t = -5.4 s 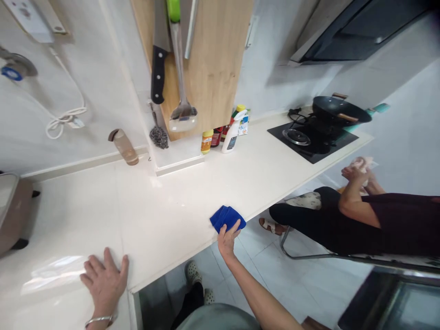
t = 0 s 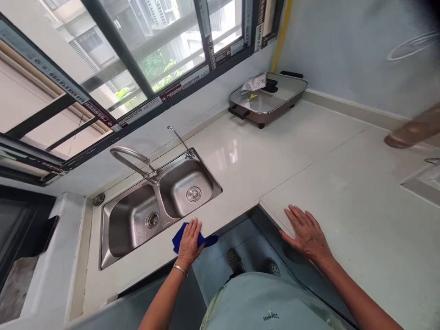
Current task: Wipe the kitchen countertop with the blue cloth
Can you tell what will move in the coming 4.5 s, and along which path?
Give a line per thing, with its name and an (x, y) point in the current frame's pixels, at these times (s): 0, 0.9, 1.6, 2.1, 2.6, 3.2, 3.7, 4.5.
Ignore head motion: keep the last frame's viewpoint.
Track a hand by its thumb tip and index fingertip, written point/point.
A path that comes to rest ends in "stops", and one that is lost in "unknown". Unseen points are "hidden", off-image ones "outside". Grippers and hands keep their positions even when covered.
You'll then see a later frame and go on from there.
blue cloth: (190, 240) (246, 200) (168, 260) (132, 282) (133, 275) (212, 222) (242, 202) (259, 195)
left hand: (201, 241)/(201, 223) (253, 205)/(262, 186) (181, 261)/(169, 240) (139, 285)/(130, 264) (142, 278)/(135, 257) (217, 228)/(218, 207) (244, 208)/(255, 188) (254, 199)/(280, 186)

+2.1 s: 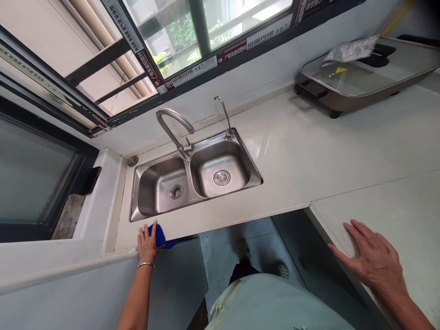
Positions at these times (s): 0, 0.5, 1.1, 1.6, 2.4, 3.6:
blue cloth: (155, 237) (158, 233) (245, 208) (287, 196) (314, 194) outside
left hand: (161, 242)/(156, 222) (165, 237)/(162, 218) (248, 215)/(256, 194) (285, 203)/(310, 185) (303, 197)/(350, 190) outside
right hand: (337, 246)/(348, 223) (337, 240)/(350, 222) (354, 235)/(350, 219) (413, 300)/(417, 280) (429, 308)/(428, 288) outside

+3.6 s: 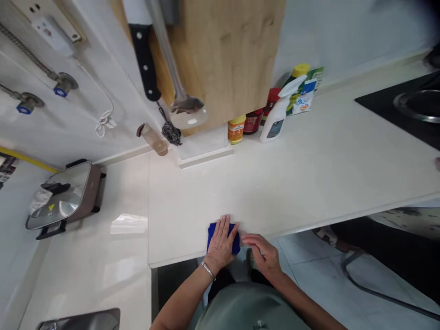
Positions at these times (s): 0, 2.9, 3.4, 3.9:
blue cloth: (223, 238) hidden (378, 185) (309, 205)

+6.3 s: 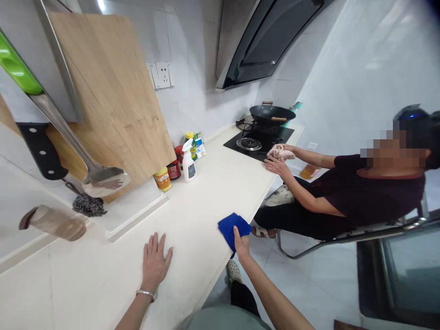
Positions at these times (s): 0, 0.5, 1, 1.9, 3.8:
blue cloth: (234, 230) hidden hidden (250, 208) (198, 314)
left hand: (170, 250)/(164, 236) (170, 250)/(165, 235) (170, 250)/(164, 236) (171, 250)/(165, 235) (125, 295)/(118, 282)

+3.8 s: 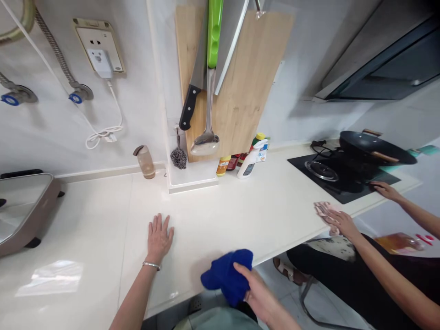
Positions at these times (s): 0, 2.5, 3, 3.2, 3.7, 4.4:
blue cloth: (228, 275) (225, 197) (220, 243) (249, 243) (243, 217) (176, 222)
right hand: (237, 264)/(232, 265) (219, 193)/(223, 185) (212, 241)/(210, 225) (239, 238)/(239, 224) (236, 208)/(242, 203) (165, 226)/(160, 215)

